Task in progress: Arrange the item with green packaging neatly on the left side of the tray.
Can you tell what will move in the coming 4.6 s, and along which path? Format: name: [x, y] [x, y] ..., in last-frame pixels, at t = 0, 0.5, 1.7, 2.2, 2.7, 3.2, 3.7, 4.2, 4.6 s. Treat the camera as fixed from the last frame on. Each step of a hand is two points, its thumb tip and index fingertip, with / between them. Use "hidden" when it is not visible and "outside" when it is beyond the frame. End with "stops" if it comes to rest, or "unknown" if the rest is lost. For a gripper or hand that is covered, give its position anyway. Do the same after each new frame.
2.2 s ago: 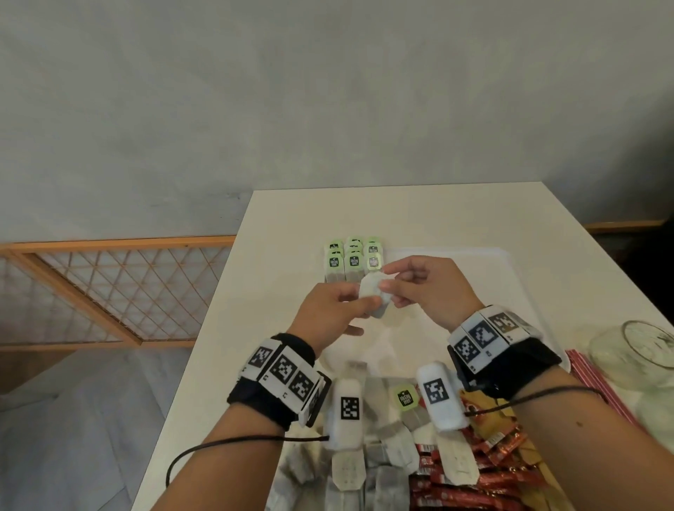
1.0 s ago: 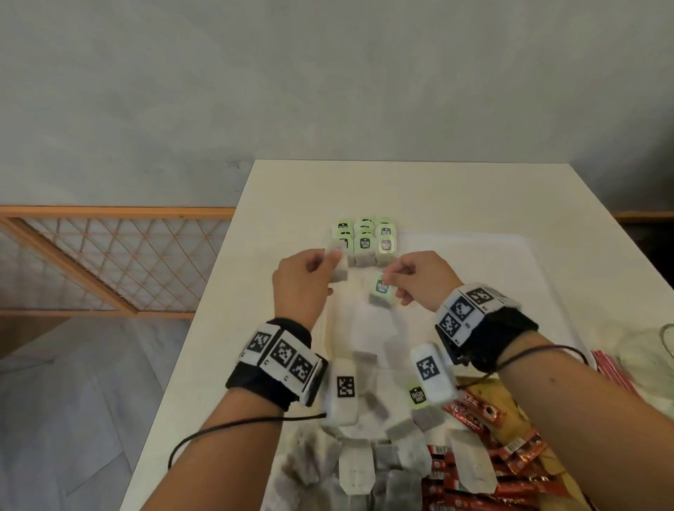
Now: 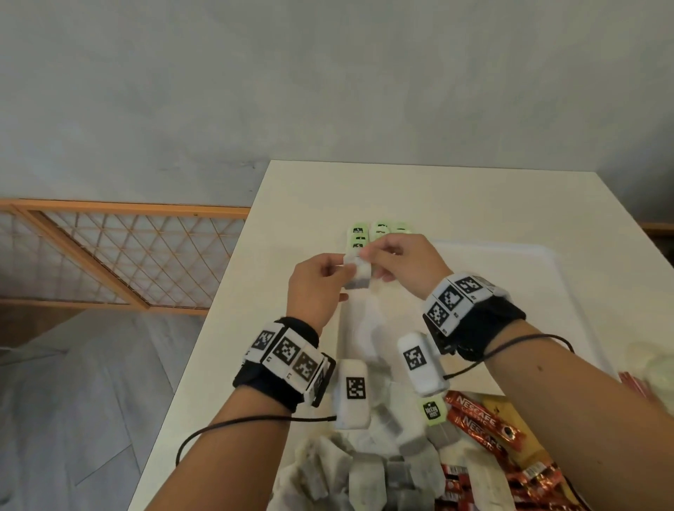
green-tagged tea bag: [357, 271] hidden [378, 266] stops
green-tagged tea bag: hidden hidden hidden hidden hidden hidden [451, 420] [455, 383] [421, 334]
bunch of white tea bags: hidden hidden hidden hidden [414, 465] [415, 471] [414, 419] [391, 350] [365, 298]
left hand: [351, 264]/[354, 261] [399, 277]/[400, 272] [376, 273]/[361, 259] [390, 370]/[393, 347] outside/[395, 438] [421, 504]/[393, 452] [426, 422]/[408, 404] [398, 339]/[388, 338] [363, 296]/[360, 288]
right hand: [362, 250]/[364, 254] [389, 260]/[397, 268] [388, 255]/[385, 248] [419, 355]/[418, 339] [426, 490]/[401, 438] [428, 480]/[429, 464] [458, 442]/[446, 405] [464, 371]/[454, 369] [430, 339]/[424, 327]

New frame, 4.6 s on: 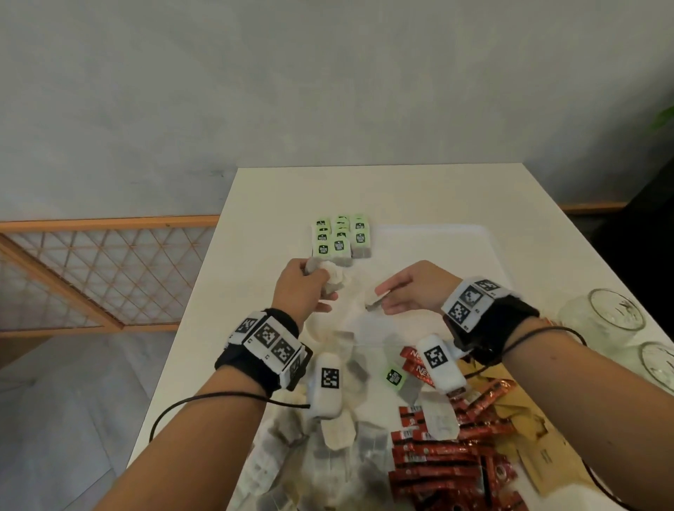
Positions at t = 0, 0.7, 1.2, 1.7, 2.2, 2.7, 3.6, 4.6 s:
green-tagged tea bag: [376, 301] [360, 251] stops
green-tagged tea bag: hidden hidden [356, 261] [367, 262] [360, 293] [332, 269] [321, 255] [321, 255]
green-tagged tea bag: hidden hidden hidden hidden hidden hidden [348, 263] [356, 283]
bunch of white tea bags: [326, 275] [325, 259] [341, 266] [354, 284] [328, 271] [293, 251] [325, 261] [322, 264]
left hand: [324, 272]/[322, 267] [323, 257]/[321, 256] [364, 272]/[352, 262] [368, 293]/[348, 281] [325, 265]/[320, 264] [296, 256]/[296, 257] [337, 260]/[337, 261] [330, 261]/[335, 269]
right hand: [384, 304]/[379, 296] [361, 245]/[370, 241] [356, 256]/[355, 253] [377, 262]/[382, 262] [370, 288]/[369, 289] [342, 259]/[339, 261] [350, 251]/[351, 250] [359, 271]/[361, 273]

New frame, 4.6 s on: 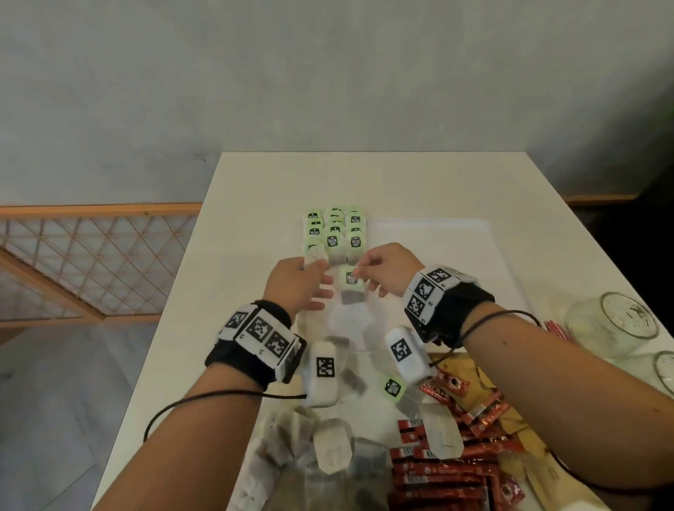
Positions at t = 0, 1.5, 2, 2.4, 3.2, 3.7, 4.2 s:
green-tagged tea bag: [352, 283] [334, 253] stops
green-tagged tea bag: hidden [369, 279] [382, 283] [370, 276] [358, 257] stops
green-tagged tea bag: hidden hidden [352, 270] [346, 269] [309, 276] [345, 268] [319, 274]
left hand: [324, 260]/[329, 268] [363, 266]/[370, 273] [375, 276]/[374, 276] [359, 275]/[366, 273] [313, 274]/[316, 270] [353, 267]/[334, 260] [311, 270]/[313, 279]
right hand: [355, 270]/[357, 272] [382, 271]/[381, 253] [380, 266]/[384, 275] [373, 265]/[375, 255] [364, 246]/[361, 241] [350, 264]/[358, 268] [348, 263]/[355, 274]

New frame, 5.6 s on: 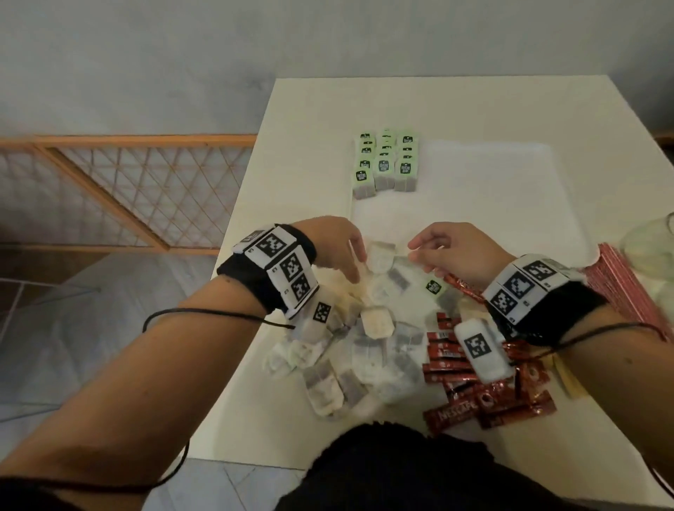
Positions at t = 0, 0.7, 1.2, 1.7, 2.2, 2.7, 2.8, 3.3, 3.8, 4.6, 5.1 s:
green-tagged tea bag: hidden hidden hidden hidden [448, 214] [397, 206] [394, 200] [386, 182] stops
green-tagged tea bag: hidden hidden hidden hidden hidden hidden hidden hidden [380, 174] [374, 201] hidden
bunch of white tea bags: hidden [379, 281] [436, 261] [449, 266] [414, 238] [357, 182] [355, 177] [357, 179] hidden hidden hidden
left hand: [358, 279]/[362, 259] [383, 298]/[378, 278] [448, 248]/[441, 221] [462, 272]/[454, 236] [422, 230]/[416, 234] [356, 176]/[360, 181] [352, 169]/[356, 175] [355, 173]/[359, 177] [402, 175]/[398, 173] [379, 189]/[387, 190] [363, 171]/[377, 174]
right hand: [409, 255]/[410, 249] [438, 292]/[438, 283] [436, 283]/[445, 253] [463, 263]/[456, 251] [458, 209]/[455, 206] [409, 197]/[408, 205] [402, 189]/[405, 193] [389, 165]/[396, 163] [421, 171]/[429, 179] [421, 187]/[424, 191] [409, 166]/[417, 156]

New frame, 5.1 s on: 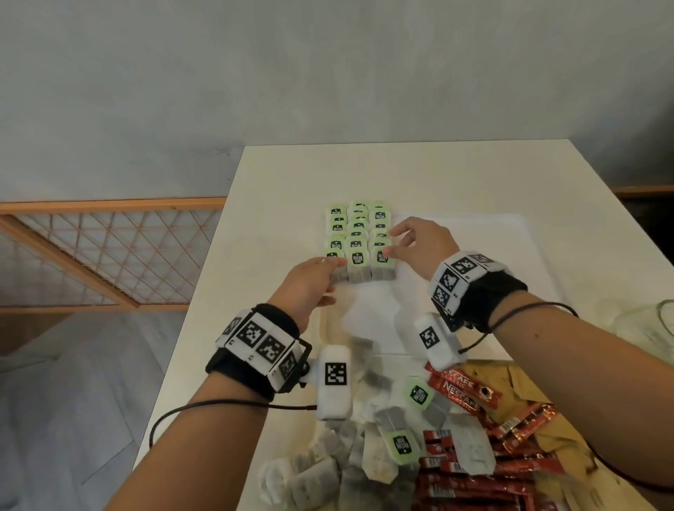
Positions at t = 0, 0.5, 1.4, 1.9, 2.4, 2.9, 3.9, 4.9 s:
green-tagged tea bag: hidden hidden [343, 278] [335, 262] stops
bunch of white tea bags: hidden hidden hidden hidden [348, 440] [367, 427] [333, 364] [364, 302]
left hand: [332, 261]/[348, 262] [398, 257]/[411, 267] [327, 307]/[318, 302] [331, 313]/[318, 298] [331, 507]/[349, 401] [357, 452]/[347, 394] [330, 378]/[317, 361] [383, 303]/[384, 303]
right hand: [382, 249]/[390, 238] [405, 302]/[406, 282] [342, 268]/[348, 267] [344, 274]/[347, 260] [373, 444]/[357, 420] [384, 466]/[382, 450] [358, 353]/[364, 333] [381, 329]/[377, 304]

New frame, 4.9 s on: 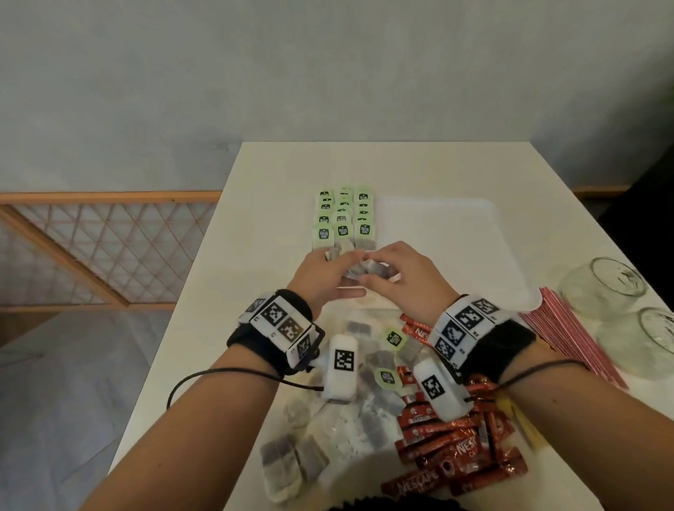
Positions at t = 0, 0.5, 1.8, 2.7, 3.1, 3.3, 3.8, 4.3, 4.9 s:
green-tagged tea bag: [371, 269] [368, 264] [344, 235] stops
green-tagged tea bag: hidden hidden [364, 252] [383, 249] [378, 245] [368, 239] [367, 236] [366, 232] hidden
green-tagged tea bag: hidden hidden hidden hidden hidden hidden [356, 248] [368, 246] [335, 263]
bunch of white tea bags: [348, 258] [341, 252] [341, 257] [358, 236] [323, 239] [315, 239] [336, 242] [333, 258] [295, 243]
left hand: [363, 255]/[364, 259] [357, 261]/[350, 251] [367, 276]/[358, 259] [378, 244]/[369, 234] [334, 236]/[331, 234] [323, 232]/[322, 235] [352, 235]/[348, 238] [341, 256]/[342, 250] [302, 239]/[299, 226]
right hand: [361, 275]/[358, 258] [373, 252]/[372, 255] [365, 235]/[365, 235] [383, 233]/[384, 232] [383, 235]/[384, 238] [375, 229]/[377, 231] [361, 235]/[361, 234] [385, 246]/[376, 236] [338, 251]/[337, 250]

